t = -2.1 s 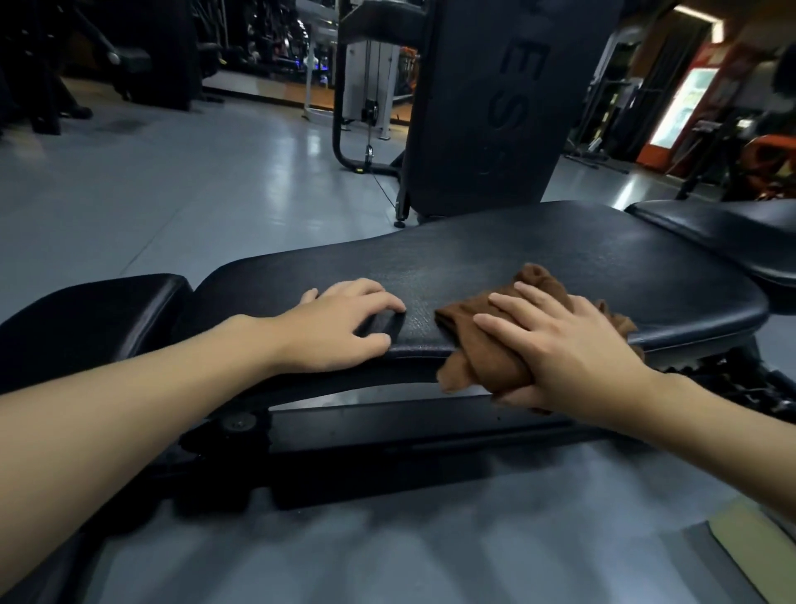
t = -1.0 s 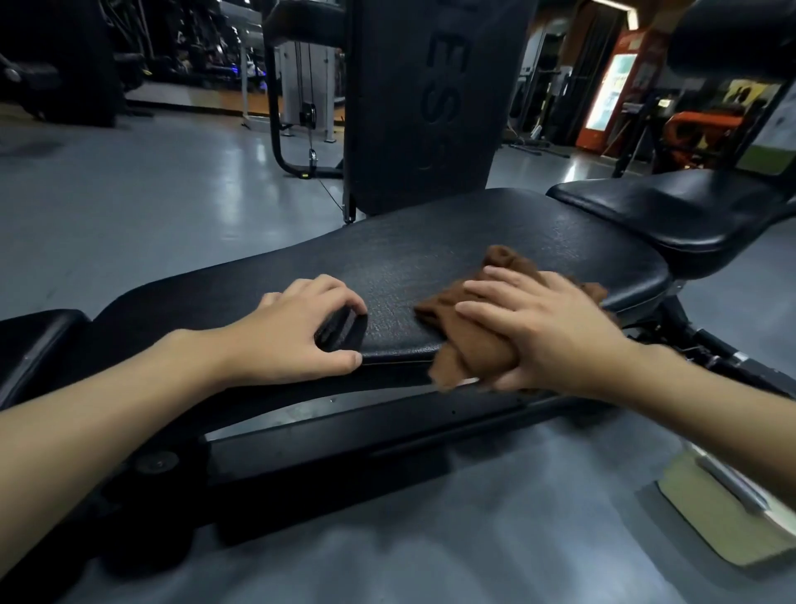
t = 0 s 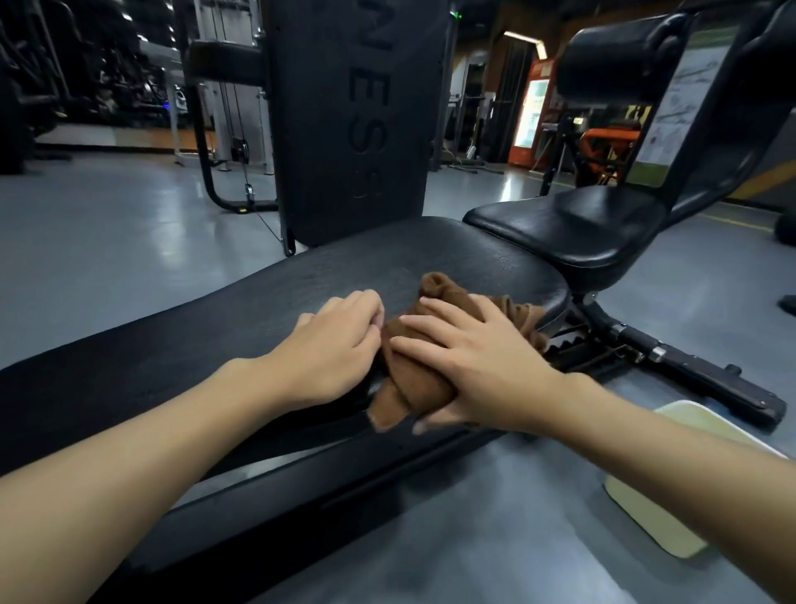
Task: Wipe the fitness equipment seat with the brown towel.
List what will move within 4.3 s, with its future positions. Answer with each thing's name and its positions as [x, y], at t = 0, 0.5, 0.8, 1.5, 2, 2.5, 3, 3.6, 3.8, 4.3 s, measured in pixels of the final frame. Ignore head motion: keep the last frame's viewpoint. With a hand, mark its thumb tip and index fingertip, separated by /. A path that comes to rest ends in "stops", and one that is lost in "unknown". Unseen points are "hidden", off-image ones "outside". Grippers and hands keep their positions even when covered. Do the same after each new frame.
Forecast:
brown towel: [438, 349] [542, 302] [536, 305] [518, 285] [469, 336] [290, 365] outside outside outside outside
left hand: [373, 326]/[381, 332] [429, 305]/[437, 303] [438, 295]/[444, 300] [449, 305]/[447, 302] [363, 322]/[394, 315] [58, 421]/[134, 387] outside outside outside outside
right hand: [418, 426]/[400, 337] [529, 346]/[515, 273] [515, 312]/[523, 268] [511, 268]/[524, 263] [414, 340]/[434, 326] [200, 405]/[252, 380] outside outside outside outside

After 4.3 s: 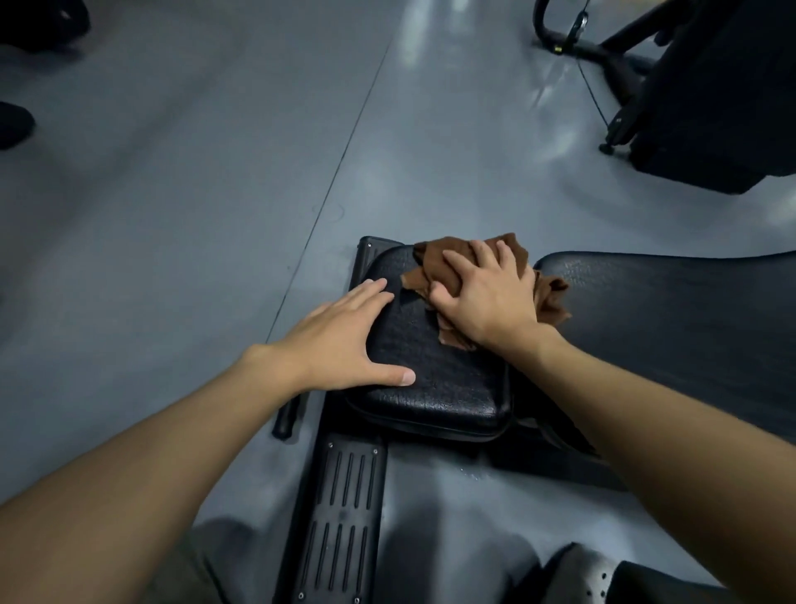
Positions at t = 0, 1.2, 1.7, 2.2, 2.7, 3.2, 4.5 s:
brown towel: [479, 284] [464, 344] [429, 279] [426, 355] [410, 271] [474, 279] [492, 345]
left hand: [417, 377]/[395, 287] [378, 422]/[363, 300] [381, 421]/[344, 304] [360, 418]/[325, 320] [391, 420]/[356, 306] [404, 417]/[376, 315] [325, 368]/[345, 304]
right hand: [433, 285]/[445, 256] [406, 365]/[409, 322] [373, 285]/[377, 257] [382, 406]/[368, 356] [362, 278]/[368, 258] [427, 285]/[429, 253] [447, 374]/[452, 343]

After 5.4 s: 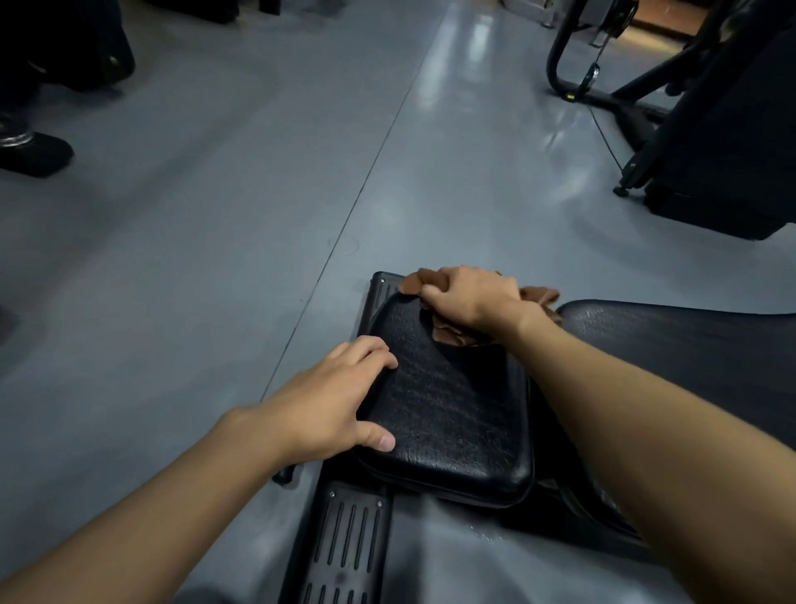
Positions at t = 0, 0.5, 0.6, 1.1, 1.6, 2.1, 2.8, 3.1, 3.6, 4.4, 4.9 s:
brown towel: [473, 309] [423, 305] [416, 316] [413, 401] [493, 442] [510, 440] [510, 397] [493, 315] [424, 315] [424, 415] [499, 423]
left hand: [399, 442]/[403, 357] [396, 439]/[356, 330] [381, 433]/[337, 328] [299, 379]/[346, 336] [373, 388]/[415, 360] [369, 387]/[415, 376] [379, 377]/[413, 356] [399, 371]/[412, 350] [431, 414]/[419, 372] [335, 347]/[375, 331] [388, 369]/[417, 352]
right hand: [424, 288]/[436, 291] [348, 330]/[370, 324] [342, 351]/[366, 339] [355, 484]/[345, 445] [472, 535]/[452, 487] [464, 466]/[489, 398] [493, 410]/[492, 349] [468, 312]/[473, 280] [379, 301]/[383, 287] [385, 498]/[351, 441] [463, 491]/[471, 426]

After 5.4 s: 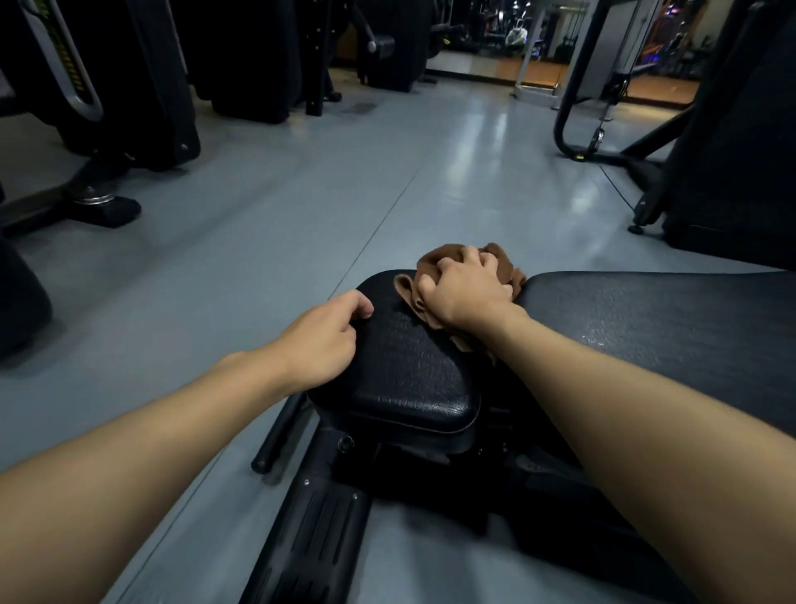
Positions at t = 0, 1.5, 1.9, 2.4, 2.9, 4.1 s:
brown towel: [458, 289] [448, 318] [428, 302] outside hidden hidden
left hand: [337, 325]/[371, 313] [390, 300]/[388, 322] [425, 258]/[433, 263] outside unknown
right hand: [427, 275]/[439, 281] [390, 352]/[392, 345] [408, 327]/[444, 240] outside unknown

